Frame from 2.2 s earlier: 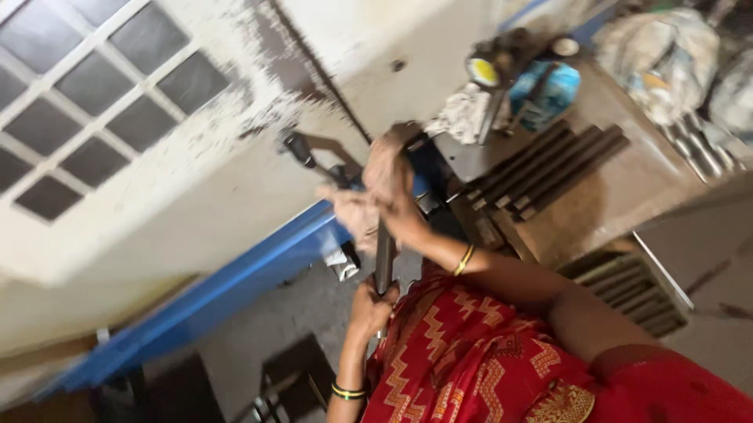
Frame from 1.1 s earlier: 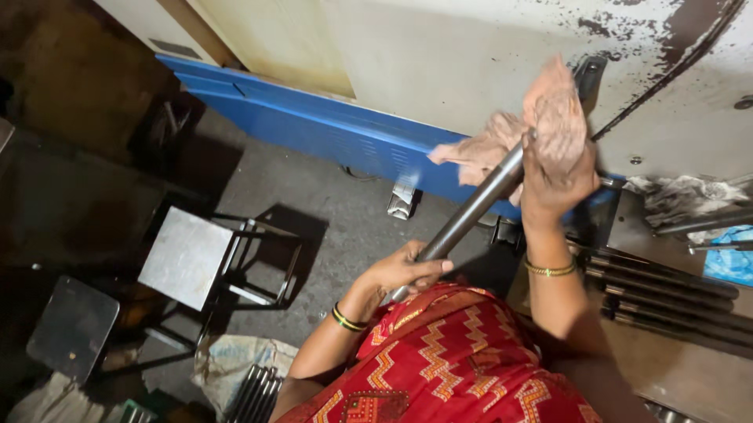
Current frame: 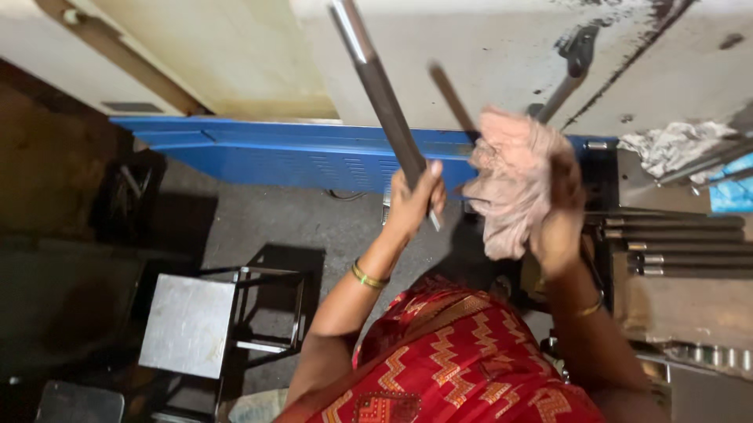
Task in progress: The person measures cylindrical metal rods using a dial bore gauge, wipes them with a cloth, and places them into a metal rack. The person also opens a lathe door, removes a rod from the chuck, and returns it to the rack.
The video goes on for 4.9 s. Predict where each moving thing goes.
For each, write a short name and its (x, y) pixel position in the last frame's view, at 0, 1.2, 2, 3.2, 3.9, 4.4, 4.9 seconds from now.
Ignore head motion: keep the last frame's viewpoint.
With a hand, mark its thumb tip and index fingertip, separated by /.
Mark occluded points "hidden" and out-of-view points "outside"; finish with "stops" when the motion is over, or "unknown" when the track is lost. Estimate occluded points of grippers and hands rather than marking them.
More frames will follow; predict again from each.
dark metal rod with a shiny bored end: (386, 108) (400, 172) (403, 169) (455, 230) (396, 236) (377, 214) (433, 198)
pink wiping cloth: (513, 179) (437, 249) (455, 262) (484, 166) (486, 232) (467, 235) (676, 255)
left hand: (440, 168)/(433, 190) (384, 210)/(408, 188) (449, 191)/(440, 208) (469, 255)/(453, 251) (380, 242)/(380, 233) (360, 214)/(360, 201) (426, 217)/(418, 210)
right hand: (542, 175)/(549, 136) (438, 236)/(434, 212) (479, 202)/(458, 202) (471, 111)/(473, 100) (494, 243)/(496, 230) (476, 226)/(474, 208) (705, 256)/(719, 241)

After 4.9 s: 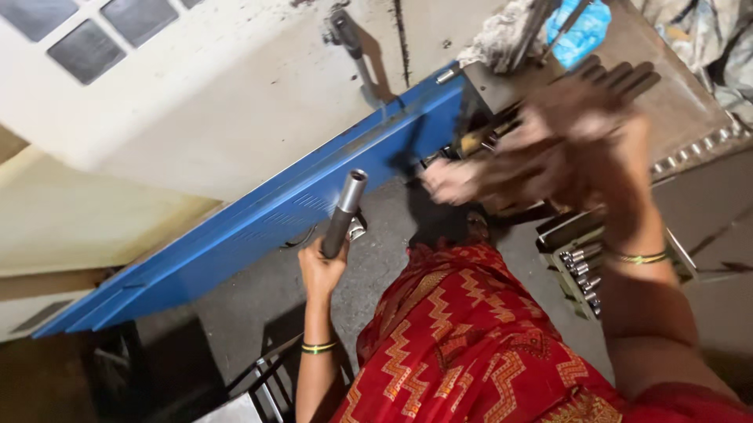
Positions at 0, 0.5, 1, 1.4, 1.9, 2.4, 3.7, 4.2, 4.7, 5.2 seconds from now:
dark metal rod with a shiny bored end: (341, 219) (404, 155) (447, 63) (408, 53) (359, 83) (337, 191) (345, 219) (388, 235) (435, 168) (527, 47)
pink wiping cloth: (541, 147) (612, 139) stops
left hand: (346, 239)/(336, 237) (428, 161)/(415, 176) (446, 102)/(424, 81) (415, 65)/(395, 56) (343, 137)/(322, 130) (297, 204)/(282, 185) (319, 217)/(304, 209) (305, 193)/(308, 190) (333, 193)/(351, 195) (368, 270)/(368, 273)
right hand: (563, 132)/(566, 113) (552, 136)/(563, 120) (435, 79)/(435, 49) (408, 58)/(393, 30) (366, 98)/(306, 78) (345, 198)/(311, 170) (347, 229)/(318, 195) (359, 230)/(331, 215) (416, 167)/(417, 136) (505, 52)/(522, 23)

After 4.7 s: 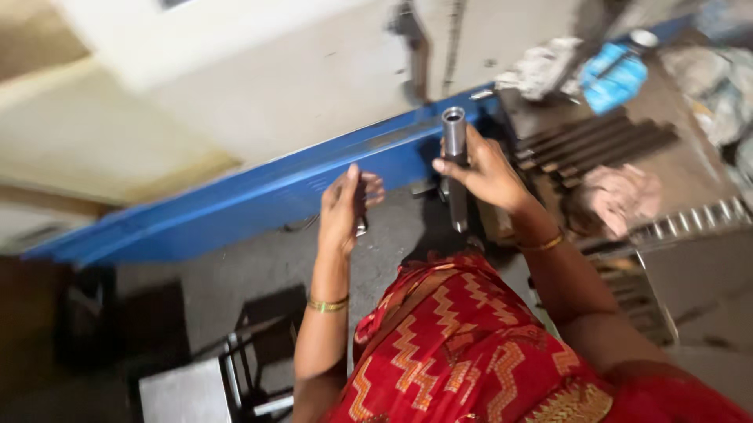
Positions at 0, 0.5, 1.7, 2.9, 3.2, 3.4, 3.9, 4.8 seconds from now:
dark metal rod with a shiny bored end: (456, 170) (572, 68) (557, 86) (569, 62) (571, 57) (571, 60) (569, 59) (566, 67)
left hand: (355, 172)/(371, 179) (363, 264)/(362, 268) (376, 258)/(381, 258) (365, 257)/(368, 259) (366, 257)/(368, 259) (363, 259)/(368, 260) (353, 282)/(356, 282) (317, 326)/(322, 328)
right hand: (440, 165)/(447, 137) (542, 82)/(564, 59) (520, 121)/(538, 107) (535, 95)/(562, 70) (533, 93)/(562, 71) (532, 91)/(566, 69) (532, 91)/(551, 71) (530, 88)/(567, 59)

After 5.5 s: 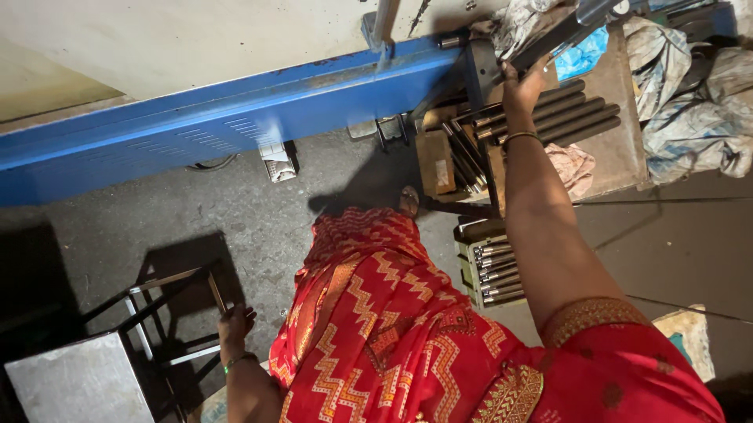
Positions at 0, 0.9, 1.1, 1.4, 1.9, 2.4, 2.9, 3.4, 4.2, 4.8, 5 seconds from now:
dark metal rod with a shiny bored end: (553, 40) (550, 56) (546, 52) (544, 51) (544, 51) (544, 51) (546, 50) (532, 55) (521, 60) stops
dial bore gauge with a white face: (585, 33) (585, 33) (585, 33) (585, 33) (586, 31) (707, 10) outside outside outside outside outside
left hand: (241, 293)/(246, 292) (280, 227)/(282, 226) (298, 208)/(301, 207) (305, 209)/(307, 209) (320, 200)/(326, 210) (334, 149)/(327, 170) (555, 2)/(551, 1) outside/(562, 10) (549, 14)/(556, 15) (542, 9)/(550, 19) (545, 9)/(552, 18)
right hand: (504, 51)/(548, 23) (496, 74)/(516, 60) (498, 91)/(516, 73) (585, 36)/(595, 33) (593, 5)/(587, 7) outside outside outside outside outside outside

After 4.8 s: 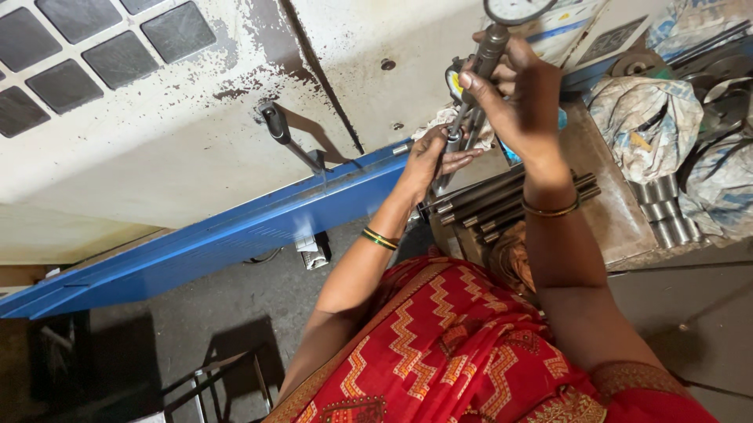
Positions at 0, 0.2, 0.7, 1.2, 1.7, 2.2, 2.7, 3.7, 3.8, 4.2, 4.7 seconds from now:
dial bore gauge with a white face: (482, 66) (475, 66) (460, 65) (467, 62) (481, 59) (479, 63) (469, 67) (472, 70) (472, 69) stops
right hand: (463, 73)/(478, 35) (456, 78)/(468, 41) (444, 81)/(454, 48) (450, 78)/(462, 46) (459, 73)/(473, 37) (458, 79)/(469, 46) (452, 82)/(464, 57) (452, 84)/(464, 61) (453, 84)/(465, 61) (453, 82)/(465, 60) (457, 83)/(468, 54)

